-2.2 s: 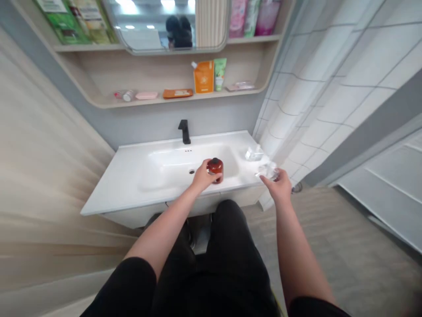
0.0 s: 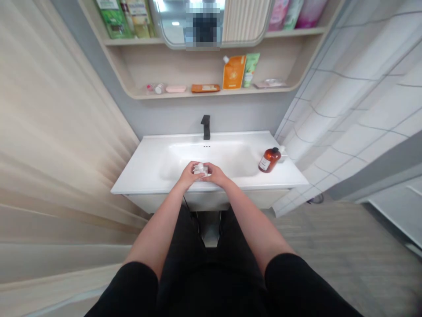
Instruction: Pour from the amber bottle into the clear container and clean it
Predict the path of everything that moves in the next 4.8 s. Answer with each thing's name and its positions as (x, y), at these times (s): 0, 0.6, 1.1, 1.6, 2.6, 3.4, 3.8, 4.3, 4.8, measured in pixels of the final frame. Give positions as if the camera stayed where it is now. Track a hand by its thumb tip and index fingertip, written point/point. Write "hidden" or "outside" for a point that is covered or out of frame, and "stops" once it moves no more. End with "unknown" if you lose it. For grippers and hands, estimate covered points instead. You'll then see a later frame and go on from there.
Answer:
amber bottle with white label: (269, 160) (269, 160) (269, 160) (269, 160) (269, 160) (269, 160) (270, 159) (248, 166) (208, 212)
clear square container: (201, 171) (201, 171) (201, 172) (202, 172) (196, 174) (126, 174) (128, 180) (127, 175) (127, 175)
white pump top: (200, 166) (200, 166) (187, 153) (143, 167) (147, 166) stops
small black bottle cap: (276, 151) (276, 151) (276, 151) (276, 151) (276, 151) (276, 151) (276, 151) (251, 156) (201, 202)
left hand: (205, 175)/(200, 166) (206, 174)/(199, 165) (191, 155)/(187, 153) (148, 160)/(140, 163) (197, 182)/(190, 169) (136, 177)/(117, 175) (138, 188)/(113, 181) (181, 194)/(181, 186) (204, 200)/(204, 192)
right hand: (200, 180)/(201, 167) (199, 180)/(201, 167) (199, 180)/(201, 167) (199, 180)/(201, 167) (198, 183)/(197, 167) (202, 171)/(203, 169) (264, 163)/(285, 162) (240, 173)/(250, 165) (202, 227)/(199, 203)

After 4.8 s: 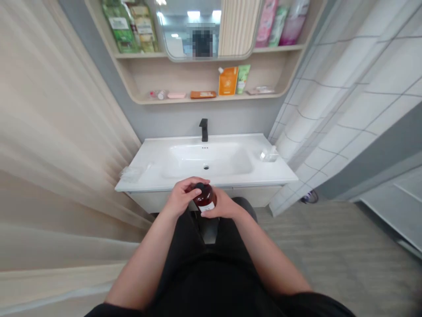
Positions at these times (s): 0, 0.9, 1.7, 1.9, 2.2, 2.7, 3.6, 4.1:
amber bottle with white label: (206, 198) (205, 200) (231, 167) (227, 162) (228, 161) (228, 162) (216, 158) (212, 162)
clear square container: (131, 173) (131, 173) (131, 173) (131, 173) (131, 173) (129, 173) (191, 157) hidden
small black bottle cap: (200, 188) (196, 191) (146, 180) (152, 176) stops
left hand: (203, 189)/(203, 184) (202, 192)/(203, 183) (152, 179)/(146, 179) (155, 177)/(152, 174) (152, 177)/(148, 173) (138, 177)/(123, 175) (196, 162)/(189, 153) unknown
right hand: (200, 215)/(198, 195) (201, 214)/(199, 192) (223, 172)/(229, 165) (219, 167)/(226, 160) (221, 165)/(229, 157) (222, 165)/(229, 158) (210, 166)/(215, 154) (209, 171)/(212, 159)

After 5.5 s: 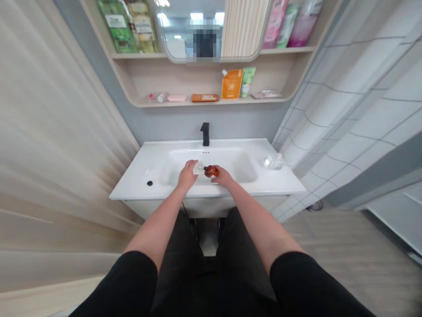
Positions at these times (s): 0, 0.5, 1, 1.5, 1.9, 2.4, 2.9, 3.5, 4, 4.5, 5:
clear square container: (198, 168) (198, 168) (199, 169) (198, 168) (198, 168) (198, 168) (199, 169) (200, 168) (201, 163) (203, 159) (204, 157)
left hand: (196, 174)/(199, 161) (194, 175)/(198, 161) (193, 175)/(198, 161) (192, 175)/(199, 161) (192, 175)/(199, 161) (193, 175)/(199, 161) (193, 174)/(200, 161) (194, 173)/(201, 160) (194, 168)/(203, 157) (197, 164)/(207, 154) (198, 161)/(209, 152)

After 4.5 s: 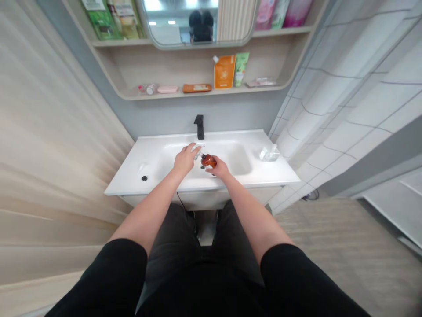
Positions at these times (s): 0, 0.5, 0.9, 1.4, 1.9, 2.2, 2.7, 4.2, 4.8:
amber bottle with white label: (209, 161) (209, 161) (209, 159) (210, 158) (210, 157) (211, 157) (211, 156) (216, 153) (216, 155)
clear square container: (196, 153) (198, 151) (199, 148) (200, 145) (203, 141) (204, 139) (207, 138) (218, 137) (218, 137)
left hand: (191, 158)/(201, 148) (191, 154)/(203, 146) (192, 153)/(204, 145) (195, 152)/(207, 144) (199, 150)/(210, 143) (200, 149)/(211, 143) (204, 147)/(214, 143) (217, 145)/(225, 145) (218, 147)/(225, 145)
right hand: (205, 171)/(209, 157) (205, 169)/(209, 156) (204, 168)/(210, 155) (205, 168)/(210, 154) (205, 166)/(211, 153) (205, 166)/(211, 152) (206, 164)/(212, 151) (208, 161)/(216, 148) (208, 161)/(216, 149)

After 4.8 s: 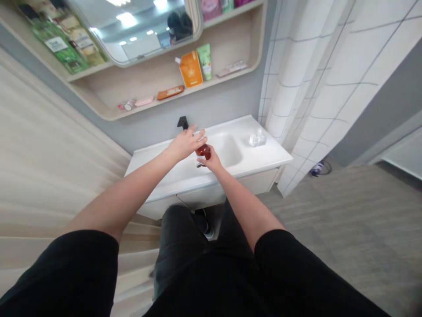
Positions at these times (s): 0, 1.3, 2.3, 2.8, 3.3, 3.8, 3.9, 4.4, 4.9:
amber bottle with white label: (204, 151) (203, 158) (236, 151) (256, 147) stops
clear square container: (197, 135) (175, 169) (178, 172) (181, 171) (190, 166) stops
white pump top: (140, 178) (140, 178) (140, 178) (140, 178) (142, 170) (145, 159) (156, 152) (178, 159) (184, 164)
left hand: (199, 144)/(207, 141) (181, 173)/(174, 168) (184, 176)/(177, 168) (184, 178)/(177, 167) (148, 171)/(145, 168) (150, 160)/(146, 159) (159, 154)/(155, 152) (182, 161)/(180, 156) (188, 166)/(184, 161)

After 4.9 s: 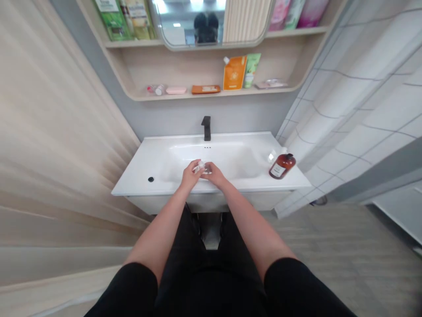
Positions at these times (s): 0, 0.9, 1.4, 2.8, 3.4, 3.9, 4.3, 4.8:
clear square container: (204, 170) (204, 170) (202, 171) (203, 169) (173, 160) (145, 156) stops
white pump top: (200, 165) (199, 166) (199, 166) (203, 165) (167, 155) (154, 155) (142, 155) (142, 155)
left hand: (205, 168)/(201, 161) (202, 169)/(197, 160) (199, 168)/(194, 158) (203, 170)/(202, 163) (175, 160)/(167, 156) (153, 154)/(140, 152) (199, 179)/(197, 174) (200, 179)/(197, 179)
right hand: (198, 175)/(204, 167) (198, 177)/(203, 167) (198, 178)/(204, 167) (200, 173)/(203, 164) (200, 173)/(202, 160) (202, 166)/(202, 166) (210, 167)/(209, 166) unknown

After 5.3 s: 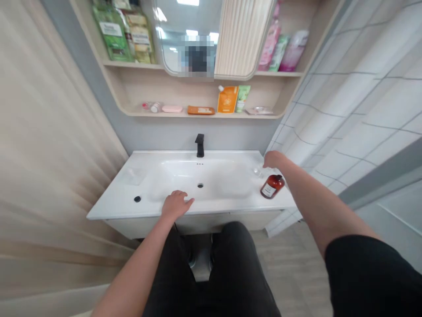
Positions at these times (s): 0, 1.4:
clear square container with pump: (263, 169) (202, 190)
left hand: (192, 199)/(189, 198) (194, 191)/(192, 179)
right hand: (262, 165)/(266, 163) (196, 197)/(204, 185)

